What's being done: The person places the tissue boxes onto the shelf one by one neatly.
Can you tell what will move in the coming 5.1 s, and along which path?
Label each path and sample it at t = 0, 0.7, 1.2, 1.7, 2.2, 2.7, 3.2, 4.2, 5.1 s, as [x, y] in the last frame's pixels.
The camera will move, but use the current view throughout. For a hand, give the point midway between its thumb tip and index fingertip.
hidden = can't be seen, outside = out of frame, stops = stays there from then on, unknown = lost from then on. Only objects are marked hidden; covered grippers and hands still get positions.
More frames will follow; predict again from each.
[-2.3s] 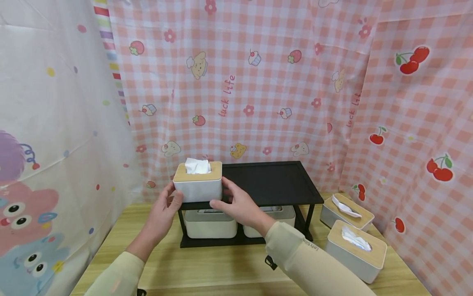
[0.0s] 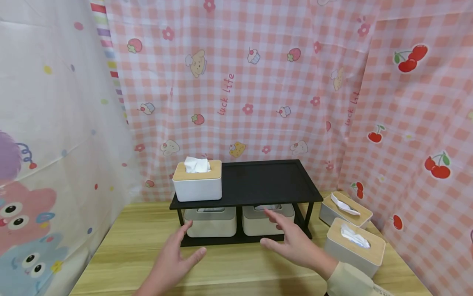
white tissue box with wooden lid: [355, 246] [355, 246] [355, 246] [355, 246] [355, 246] [355, 246] [354, 247] [335, 247] [313, 260]
left hand: [201, 229] [211, 245] [216, 251] unknown
right hand: [260, 220] [279, 237] [303, 239] [331, 240] [355, 241] [380, 235] [375, 233] [351, 229] [326, 239]

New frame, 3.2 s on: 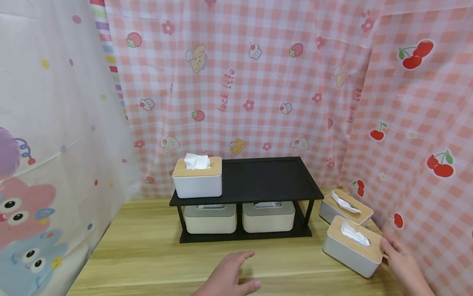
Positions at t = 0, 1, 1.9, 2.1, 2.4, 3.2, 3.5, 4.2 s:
white tissue box with wooden lid: [354, 245] [336, 245] [313, 258] [300, 259] [281, 261] [259, 260] [256, 258] [253, 258]
left hand: [256, 261] [253, 256] [255, 252] [255, 252] [251, 252] [238, 251] [234, 251] [232, 256]
right hand: [375, 231] [351, 227] [326, 237] [314, 237] [295, 237] [276, 239] [274, 243] [274, 246]

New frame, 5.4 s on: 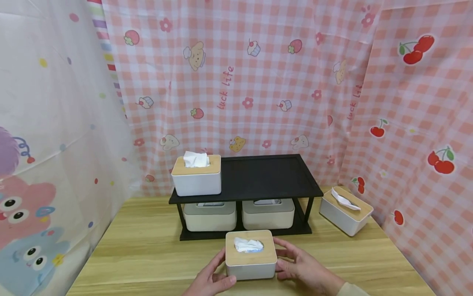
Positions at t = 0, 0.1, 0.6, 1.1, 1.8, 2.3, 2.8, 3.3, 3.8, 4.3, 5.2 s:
white tissue box with wooden lid: [251, 254] [251, 254] [249, 252] [252, 249] [255, 237] [255, 226] [255, 208] [254, 194] [252, 183] [252, 179] [248, 174]
left hand: [231, 253] [231, 252] [229, 252] [229, 250] [232, 242] [230, 231] [231, 214] [231, 197] [231, 192] [233, 190] [234, 187]
right hand: [272, 243] [271, 243] [271, 241] [274, 238] [279, 229] [279, 218] [279, 201] [276, 190] [274, 182] [273, 182] [268, 181]

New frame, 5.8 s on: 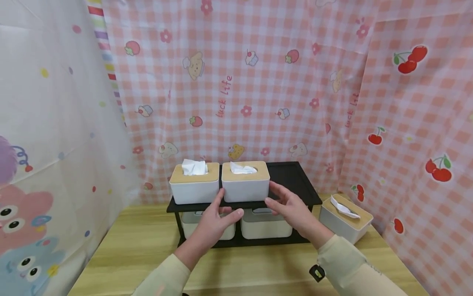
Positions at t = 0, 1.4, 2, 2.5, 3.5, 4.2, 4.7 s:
left hand: [232, 194] [231, 202] [231, 229] [240, 255] [253, 268] [256, 270] [268, 268]
right hand: [265, 188] [268, 193] [286, 220] [310, 237] [377, 223] [362, 221] [351, 217]

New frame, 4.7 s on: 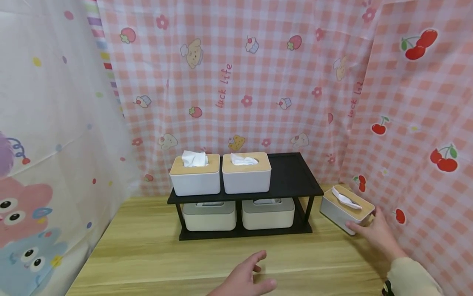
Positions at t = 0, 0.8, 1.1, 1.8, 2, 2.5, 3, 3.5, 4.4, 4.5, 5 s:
white tissue box with wooden lid: [347, 208] [347, 212] [352, 221] [353, 241] [347, 244] [325, 249] [299, 254] [279, 256] [260, 258] stops
left hand: [269, 259] [274, 265] [276, 266] [283, 268] [283, 267] [279, 265] [272, 263] [259, 262] [237, 263] stops
right hand: [352, 209] [357, 207] [363, 215] [363, 232] [357, 235] [335, 238] [311, 242] [291, 242] [276, 242] stops

